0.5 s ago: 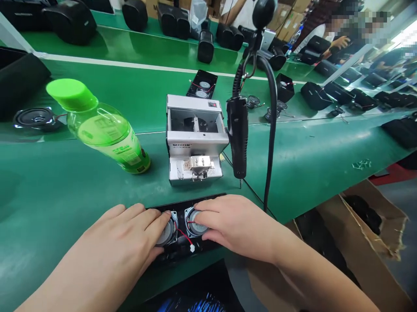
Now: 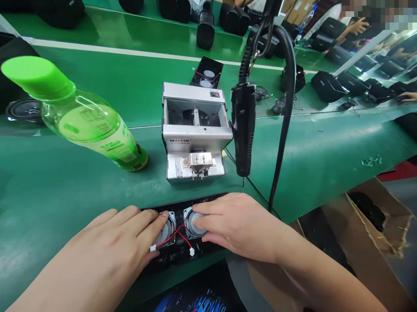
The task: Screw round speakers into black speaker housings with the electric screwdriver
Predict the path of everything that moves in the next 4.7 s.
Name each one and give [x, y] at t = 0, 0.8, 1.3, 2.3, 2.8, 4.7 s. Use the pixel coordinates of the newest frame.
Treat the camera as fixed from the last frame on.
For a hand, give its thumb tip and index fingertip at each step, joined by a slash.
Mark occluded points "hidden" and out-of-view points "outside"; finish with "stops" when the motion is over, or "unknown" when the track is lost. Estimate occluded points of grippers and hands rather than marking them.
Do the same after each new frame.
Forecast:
round speaker with red wire: [195, 223] [197, 217] [199, 219] [209, 217] [202, 221] hidden
round speaker with red wire: [163, 227] [161, 226] [159, 224] [154, 220] hidden hidden
black speaker housing: [180, 234] [179, 226] [166, 232] [181, 229] [168, 235] hidden
black electric screwdriver: [244, 129] [242, 127] [372, 102] [297, 54] hidden [292, 203]
right hand: [199, 239]/[197, 227] [228, 140]/[235, 124] unknown

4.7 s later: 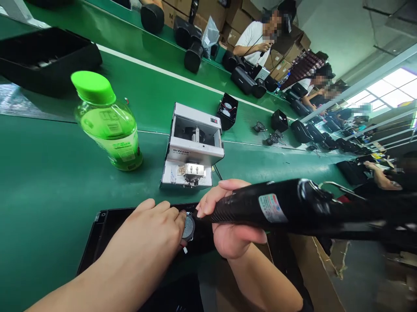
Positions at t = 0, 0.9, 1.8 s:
black speaker housing: hidden [158, 238] [149, 237]
black electric screwdriver: [261, 206] [320, 184] [280, 268]

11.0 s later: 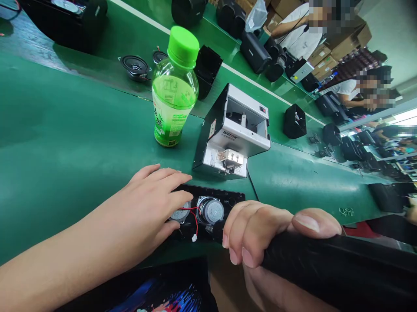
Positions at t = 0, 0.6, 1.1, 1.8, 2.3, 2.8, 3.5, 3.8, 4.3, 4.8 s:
round speaker with red wire: [180, 209] [179, 210] [179, 213] [183, 208] [184, 204] [183, 205] [182, 205] [185, 201] [193, 199] [184, 202]
black electric screwdriver: hidden hidden outside hidden outside [386, 156] [335, 162] hidden hidden [348, 165]
left hand: [169, 213]/[186, 205] [172, 215]/[186, 207] [166, 215]/[182, 207] [163, 210]/[184, 202] [163, 212]/[178, 202] [164, 214]/[182, 202] [165, 222]/[183, 205] [176, 211]/[192, 200] [184, 200]/[189, 209] [164, 213]/[183, 203]

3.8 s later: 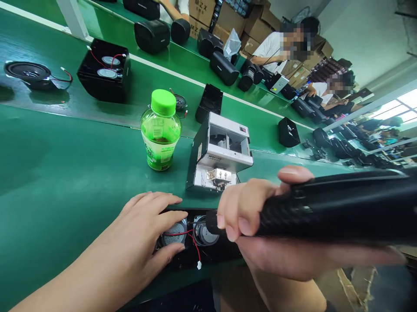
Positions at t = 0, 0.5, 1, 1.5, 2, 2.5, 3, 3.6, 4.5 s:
black electric screwdriver: [326, 211] [329, 224] [290, 195] [272, 203] [246, 210] hidden [359, 160] [396, 157] [401, 191]
left hand: [173, 235]/[187, 221] [179, 223]/[185, 231] [162, 239]/[179, 226] [167, 241]/[178, 227] [163, 242]/[179, 224] [159, 237]/[178, 222] [161, 237]/[177, 224] [162, 238]/[177, 223] [160, 240]/[176, 224]

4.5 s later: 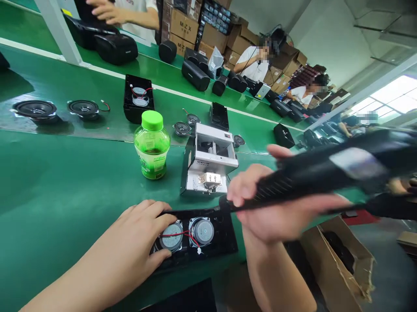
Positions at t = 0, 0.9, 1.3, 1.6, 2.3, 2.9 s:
black electric screwdriver: [316, 173] [252, 243] [244, 244] [241, 289] [240, 281] [280, 152]
left hand: [157, 246]/[173, 228] [160, 250]/[175, 231] [163, 248]/[175, 231] [161, 249]/[175, 231] [158, 242]/[176, 228] [150, 270]/[145, 207]
right hand: [353, 179]/[269, 147] [294, 280]/[222, 213] [276, 282]/[218, 215] [220, 270]/[191, 266] [202, 274]/[185, 264] [290, 162]/[243, 142]

